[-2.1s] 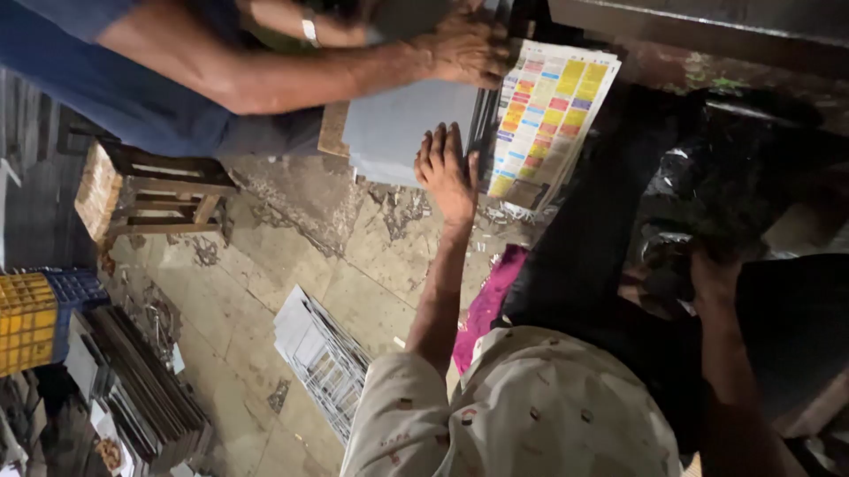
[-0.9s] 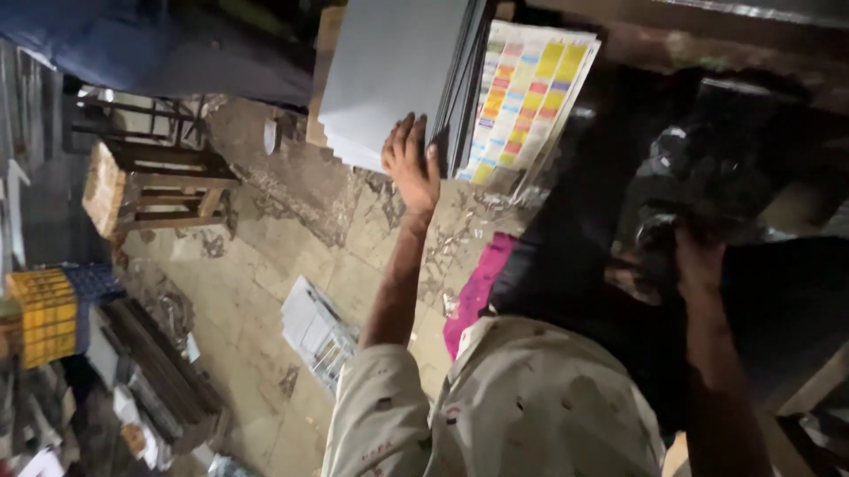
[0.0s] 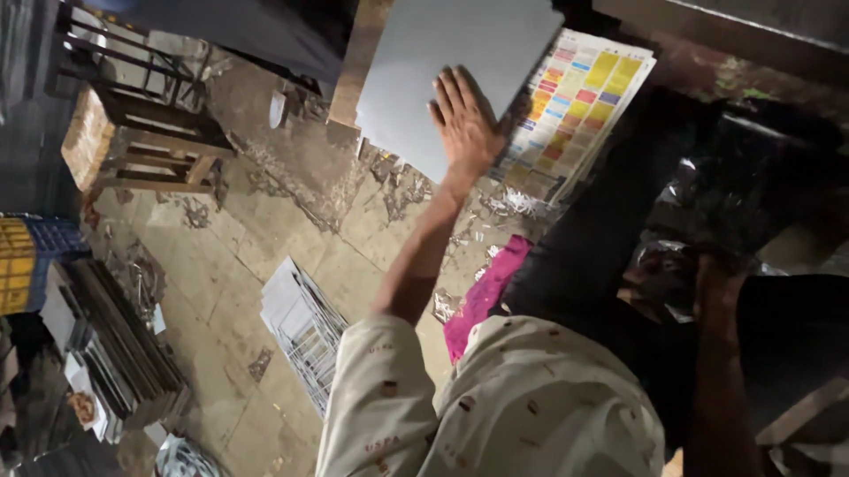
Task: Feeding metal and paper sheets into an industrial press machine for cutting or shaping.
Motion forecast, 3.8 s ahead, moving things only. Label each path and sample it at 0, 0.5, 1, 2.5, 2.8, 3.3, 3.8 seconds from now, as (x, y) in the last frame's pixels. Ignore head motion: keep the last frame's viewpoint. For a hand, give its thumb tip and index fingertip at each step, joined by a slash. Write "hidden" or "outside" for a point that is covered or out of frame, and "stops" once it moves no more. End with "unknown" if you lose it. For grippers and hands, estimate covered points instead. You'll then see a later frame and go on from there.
grey metal sheet: (451, 73) (473, 25) (637, 156) outside outside outside outside
left hand: (523, 110)/(449, 74) (426, 85)/(421, 92) (542, 188)/(557, 174) outside outside outside (743, 207)/(746, 205)
right hand: (704, 251)/(728, 238) (728, 252)/(773, 251) outside (814, 386)/outside (807, 394)/(833, 387) outside/(820, 391) outside

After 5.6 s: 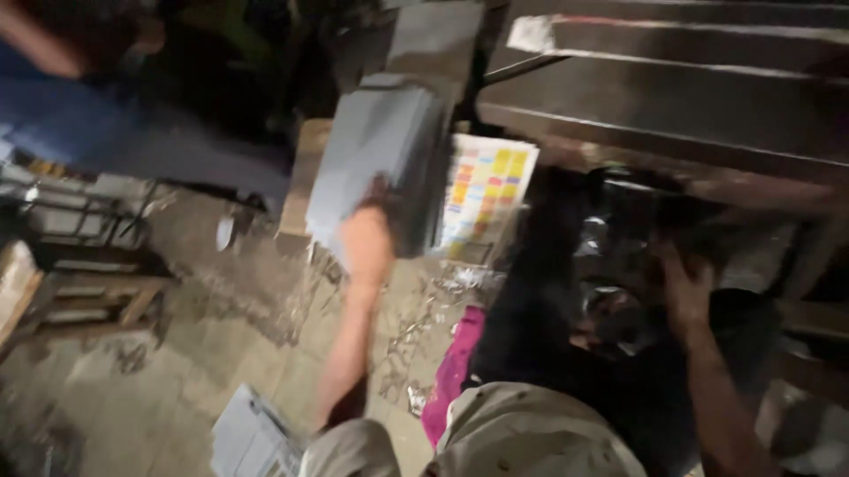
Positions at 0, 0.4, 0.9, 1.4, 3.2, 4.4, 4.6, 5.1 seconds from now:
grey metal sheet: outside outside (785, 41) outside hidden hidden hidden hidden
grey metal sheet: (371, 172) (472, 208) (547, 167) outside outside outside (777, 91) outside
grey metal sheet: hidden hidden hidden hidden (428, 157) (456, 182) (499, 182) outside
left hand: (387, 223)/(388, 219) (418, 244)/(417, 229) (523, 223)/(527, 197) (670, 39)/(664, 55) (587, 205)/(585, 192) (408, 209)/(401, 207) (477, 210)/(468, 206) (699, 28)/(699, 27)
right hand: (668, 248)/(690, 248) outside (713, 186)/(758, 146) (771, 413)/(795, 410) (745, 285)/(723, 278) (714, 30)/(706, 33) (723, 206)/(733, 170) (792, 390)/(816, 393)

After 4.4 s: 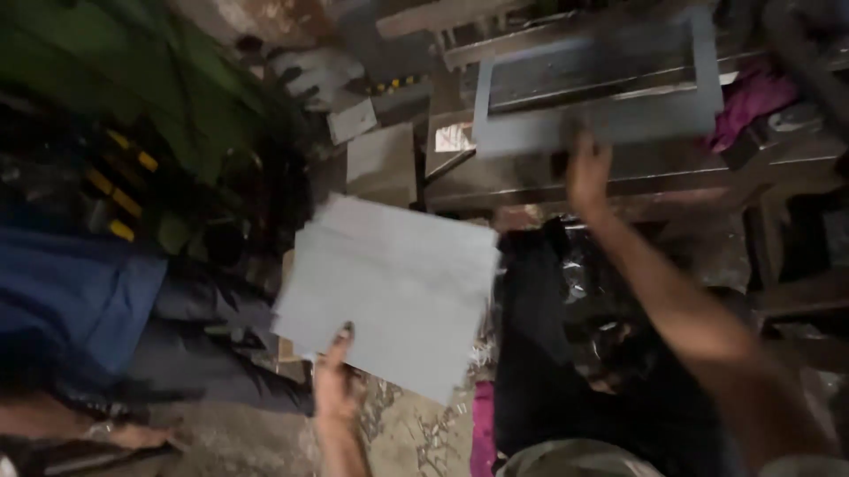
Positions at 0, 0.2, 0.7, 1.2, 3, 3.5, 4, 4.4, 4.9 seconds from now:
grey metal sheet: (594, 80) (651, 175) (808, 337) outside outside stops
grey metal sheet: (391, 294) (432, 288) (613, 85) (647, 28) (694, 22) (694, 22) (694, 22) (694, 22) (687, 114)
grey metal sheet: hidden hidden (360, 273) (360, 273) hidden hidden (320, 236) (537, 286) (525, 245)
left hand: (348, 329)/(345, 321) (416, 318)/(412, 307) (571, 138)/(573, 133) (635, 56)/(642, 68) unknown
right hand: (590, 128)/(586, 127) (639, 276)/(638, 243) (752, 441)/(770, 445) (812, 441)/(815, 434) (625, 371)/(625, 363) (620, 377)/(613, 370) (691, 200)/(675, 204) (688, 6)/(633, 46) (675, 211)/(688, 181)

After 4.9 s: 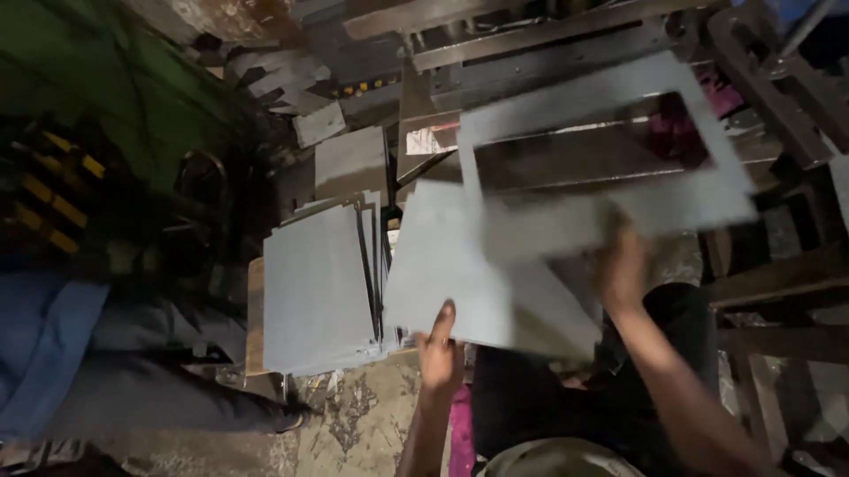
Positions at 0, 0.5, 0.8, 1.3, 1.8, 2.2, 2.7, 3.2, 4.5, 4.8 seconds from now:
grey metal sheet: (597, 152) (713, 300) (718, 302) (786, 330) outside hidden hidden hidden hidden hidden
grey metal sheet: (478, 278) (542, 95) (555, 51) (518, 49) (518, 49) (518, 49) hidden hidden (686, 257) (723, 294)
grey metal sheet: (316, 288) (316, 288) (316, 288) (316, 288) (316, 288) (316, 288) (295, 285) (318, 287) (525, 138) (546, 82)
left hand: (456, 336)/(449, 308) (505, 140)/(503, 146) (522, 73)/(526, 90) (579, 209)/(586, 208) (561, 305)/(558, 299) (566, 327)/(569, 319) (339, 248)/(294, 249) (362, 285)/(338, 261) (475, 200)/(480, 193) (536, 131)/(539, 119)
right hand: (608, 235)/(615, 208) (738, 407)/(750, 395) (747, 392)/(742, 389) (825, 421)/(802, 408) outside (766, 375)/(736, 378) (573, 342)/(566, 340) (573, 309)/(569, 309) (681, 364)/(707, 348) (716, 355)/(726, 345)

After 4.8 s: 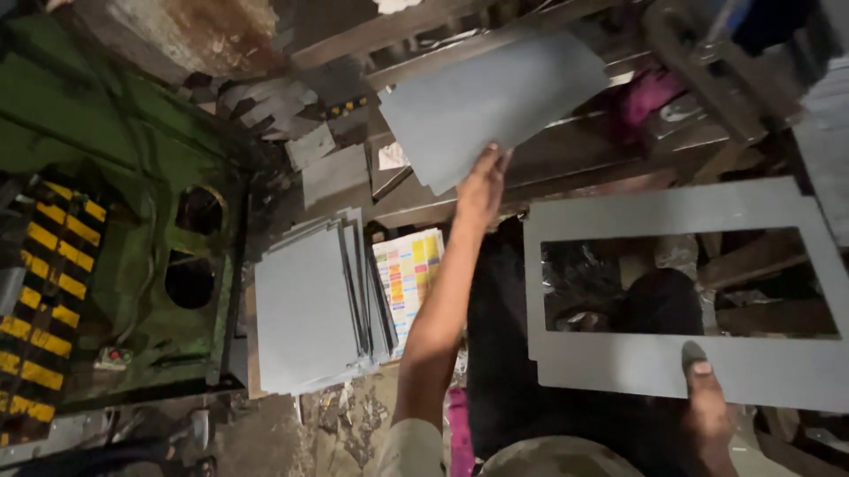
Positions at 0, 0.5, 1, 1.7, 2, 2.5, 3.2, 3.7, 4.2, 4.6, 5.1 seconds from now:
grey metal sheet: (683, 285) (689, 288) (680, 296) outside outside outside outside outside outside hidden hidden
grey metal sheet: (491, 106) (485, 73) (471, 67) (482, 81) stops
left hand: (491, 149)/(493, 136) (457, 109)/(458, 106) (453, 91)/(465, 98) (548, 325)/(548, 318) (553, 324)/(556, 318) (544, 323)/(545, 316) (541, 331)/(541, 325) (544, 331)/(545, 329) (535, 331)/(532, 321) (549, 340)/(546, 328) (545, 349)/(538, 335)
right hand: (684, 344)/(692, 333) (702, 362)/(701, 351) (671, 379)/(677, 362) outside outside outside outside outside (587, 330)/(595, 315) (577, 312)/(576, 307) (558, 312)/(559, 307)

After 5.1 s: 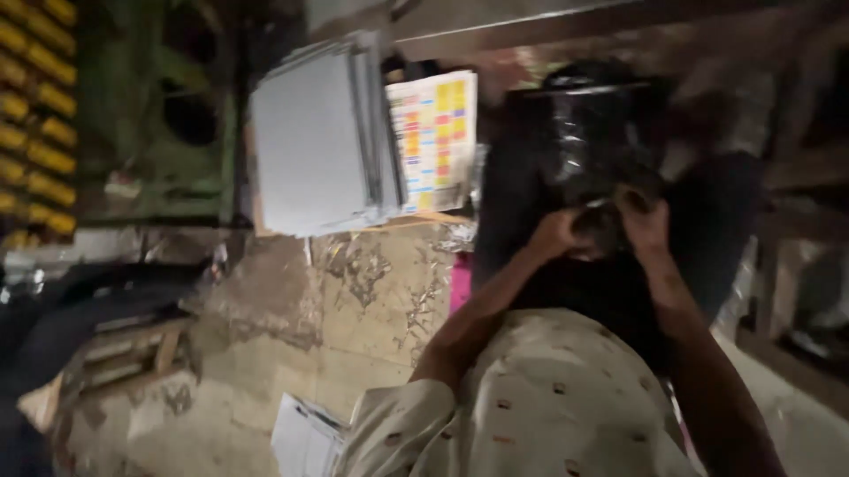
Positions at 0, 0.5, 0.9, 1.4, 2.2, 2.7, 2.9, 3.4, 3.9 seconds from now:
grey metal sheet: outside outside outside outside outside outside (756, 85) (760, 183) (766, 178)
grey metal sheet: (309, 146) (300, 168) (300, 162) (272, 92) (524, 166) (509, 152) (546, 63) outside outside
left hand: (591, 228)/(586, 213) (360, 138)/(322, 125) (356, 154)/(309, 139) (256, 135)/(255, 136) (468, 211)/(461, 192) (464, 201)/(465, 183) (487, 153)/(489, 136) outside outside
right hand: (619, 191)/(621, 186) (594, 220)/(593, 219) (571, 201)/(572, 191) (581, 204)/(581, 198) outside (674, 37)/(658, 29) (765, 200)/(770, 182) (737, 290)/(740, 283) (745, 276)/(750, 264)

